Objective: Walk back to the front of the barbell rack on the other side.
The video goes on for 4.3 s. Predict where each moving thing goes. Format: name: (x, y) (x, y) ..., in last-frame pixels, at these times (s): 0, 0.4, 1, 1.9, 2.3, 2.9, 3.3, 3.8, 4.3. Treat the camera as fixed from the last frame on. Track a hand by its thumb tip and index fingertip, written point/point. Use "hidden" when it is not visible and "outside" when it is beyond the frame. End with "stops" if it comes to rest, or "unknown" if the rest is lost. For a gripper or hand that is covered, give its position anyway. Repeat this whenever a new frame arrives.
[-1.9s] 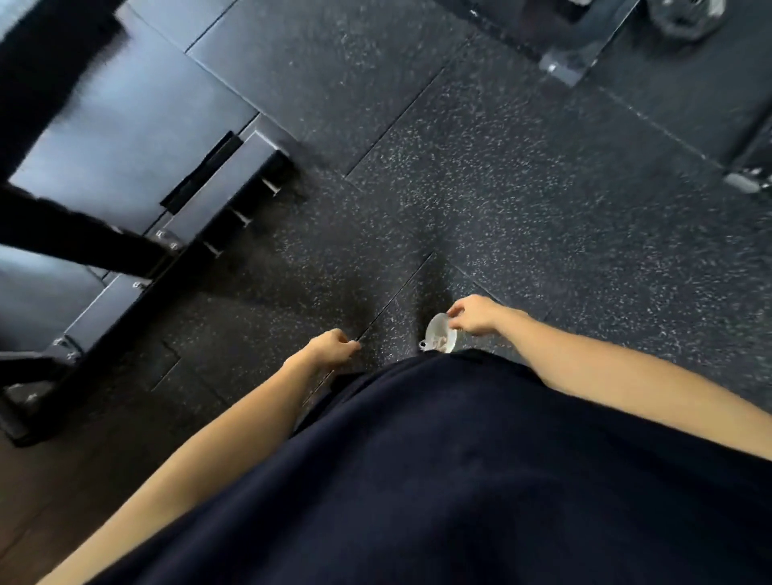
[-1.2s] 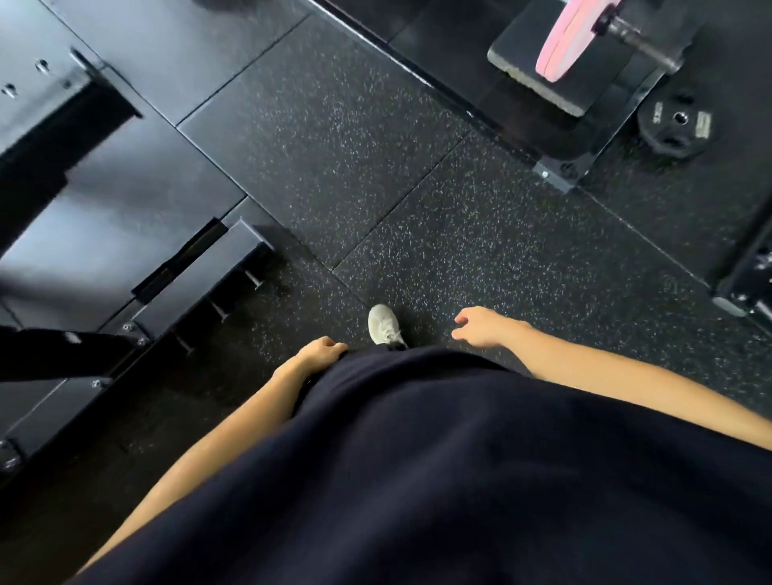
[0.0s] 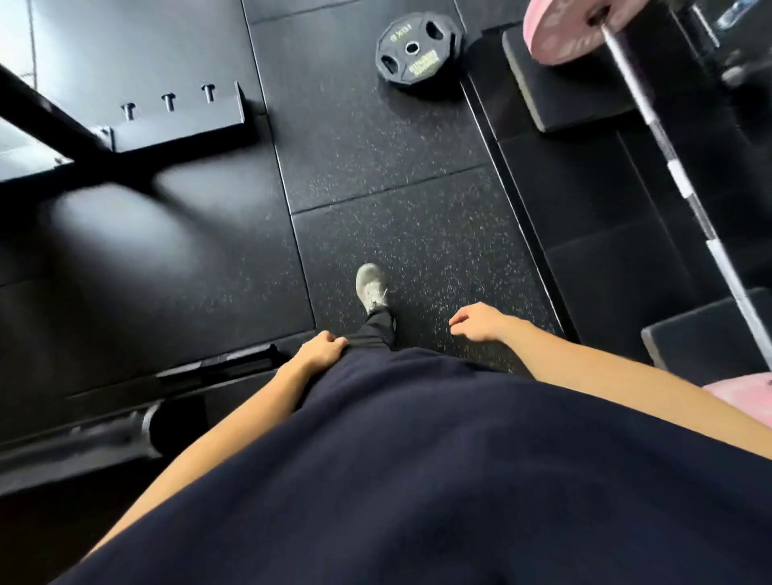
left hand: (344, 338)/(336, 349) (310, 157)/(304, 168) outside/(295, 10) outside outside outside outside outside outside
right hand: (452, 332)/(449, 329) (418, 145)/(416, 150) outside outside outside outside outside outside outside

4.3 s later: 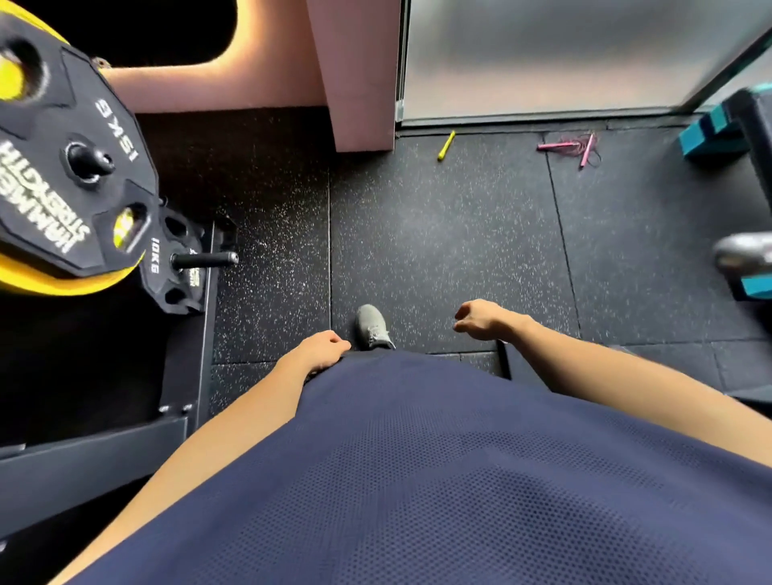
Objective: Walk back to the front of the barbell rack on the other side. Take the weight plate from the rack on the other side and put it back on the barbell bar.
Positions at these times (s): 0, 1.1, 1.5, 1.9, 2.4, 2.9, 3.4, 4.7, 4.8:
left hand: (348, 337)/(342, 342) (324, 188)/(322, 206) (168, 90)/(155, 130) outside unknown
right hand: (454, 321)/(457, 317) (354, 109)/(332, 109) (236, 24)/(198, 17) outside unknown

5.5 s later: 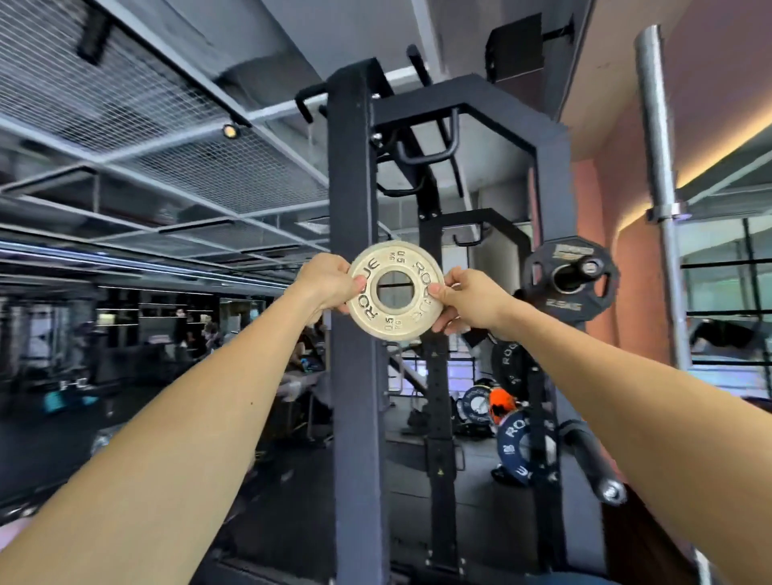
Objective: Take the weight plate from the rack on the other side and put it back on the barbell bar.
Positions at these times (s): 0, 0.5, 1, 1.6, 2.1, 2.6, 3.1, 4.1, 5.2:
small cream Rogue weight plate: (394, 289) (182, 315) (145, 324) (164, 320) (135, 350) (68, 422) (90, 448) (197, 416) (282, 386)
left hand: (361, 281)/(358, 288) (155, 302)/(150, 309) (127, 314)/(122, 320) (155, 312)/(152, 317) (133, 342)/(131, 346) (75, 406)/(63, 411) (89, 433)/(91, 435) (185, 409)/(187, 405) (268, 385)/(269, 382)
right hand: (429, 285)/(439, 292) (222, 311)/(231, 317) (181, 320)/(190, 325) (197, 315)/(203, 320) (161, 348)/(184, 352) (103, 416)/(122, 420) (120, 445)/(133, 450) (222, 417)/(227, 422) (296, 388)/(300, 391)

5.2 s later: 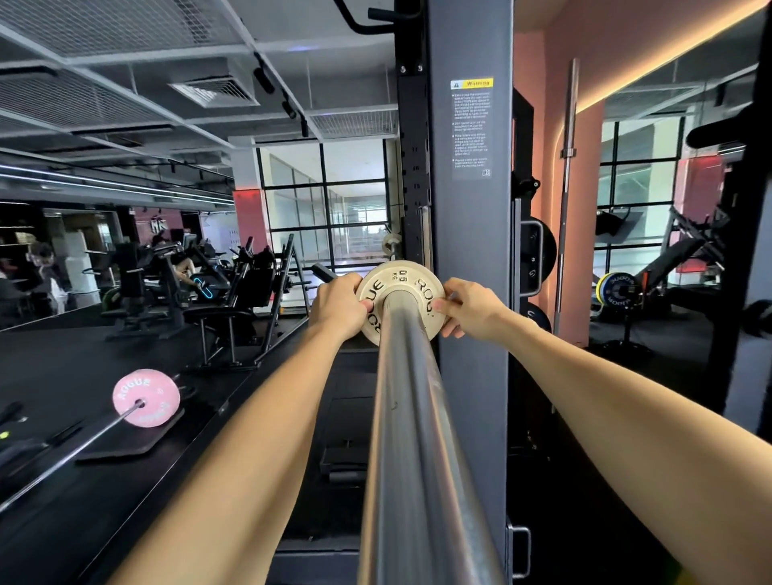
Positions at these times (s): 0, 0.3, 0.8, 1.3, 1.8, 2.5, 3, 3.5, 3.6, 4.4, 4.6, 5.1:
black barbell collar clamp: (249, 534) (249, 534) (249, 534) (249, 534) (249, 534) (249, 534) (249, 534) (255, 534) (252, 533) (122, 546) (70, 532) outside
left hand: (369, 303)/(368, 297) (370, 302)/(368, 297) (330, 347)/(309, 323) (275, 305)/(256, 283) outside (68, 518)/(74, 494) (214, 528)/(215, 514) (240, 546)/(242, 538) (237, 542)/(240, 534) (64, 559)/(90, 551) outside/(3, 549) outside
right hand: (435, 302)/(437, 305) (432, 300)/(439, 306) (419, 369)/(438, 375) (421, 284)/(435, 272) (106, 308)/(173, 289) (182, 503)/(213, 483) (262, 523)/(274, 513) (276, 539)/(282, 535) (274, 532)/(280, 530) (159, 529)/(188, 525) (108, 510)/(153, 507) outside/(58, 457)

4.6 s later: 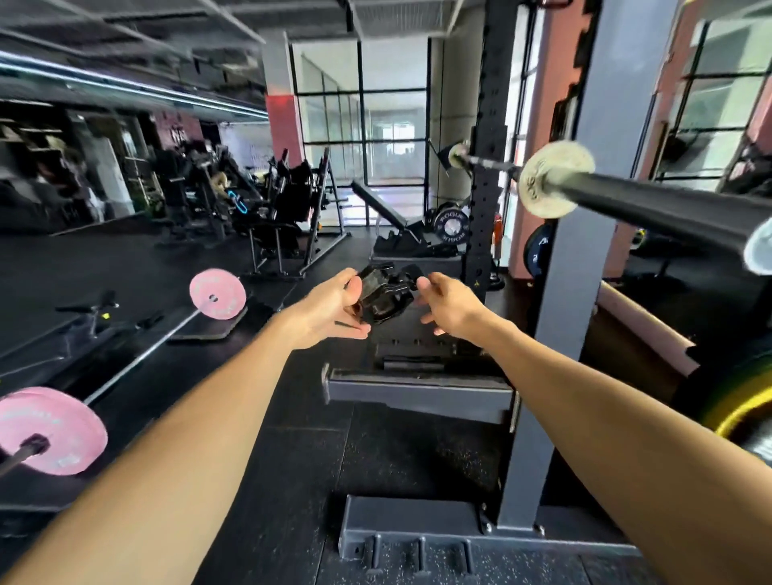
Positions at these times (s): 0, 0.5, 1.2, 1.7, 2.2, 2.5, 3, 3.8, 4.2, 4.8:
black barbell collar clamp: (386, 293) (440, 219) (589, 196) outside outside (751, 240) (654, 204) (569, 179) (564, 180) (558, 180)
left hand: (361, 285)/(372, 289) (396, 174)/(428, 230) (584, 113)/(556, 205) outside (760, 194)/(765, 252) (726, 186)/(721, 245) (657, 164)/(642, 209) (557, 157)/(565, 181) (555, 158)/(557, 180) (566, 156)/(572, 184)
right hand: (416, 278)/(420, 289) (494, 186)/(476, 210) (710, 123)/(658, 162) outside outside outside (702, 177)/(687, 214) (588, 170)/(588, 189) (587, 164)/(591, 184) (562, 144)/(552, 163)

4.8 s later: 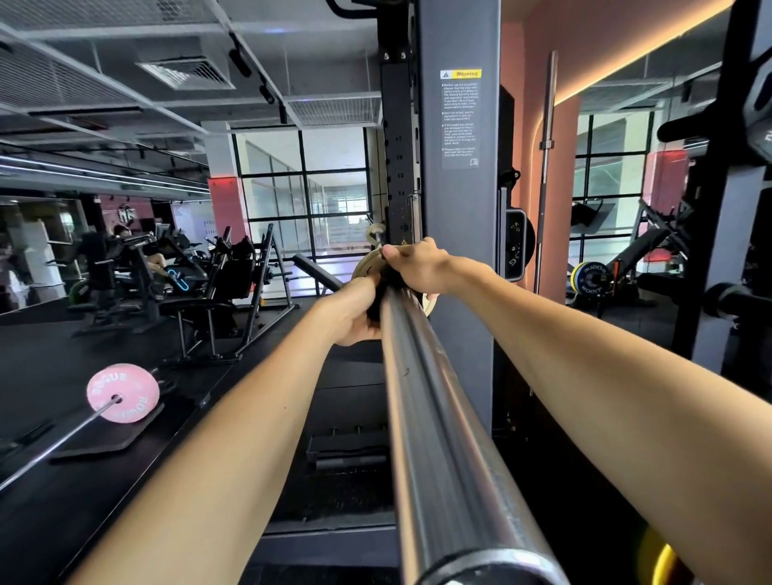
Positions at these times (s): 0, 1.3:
right hand: (382, 250)/(386, 268) (425, 281)/(422, 300)

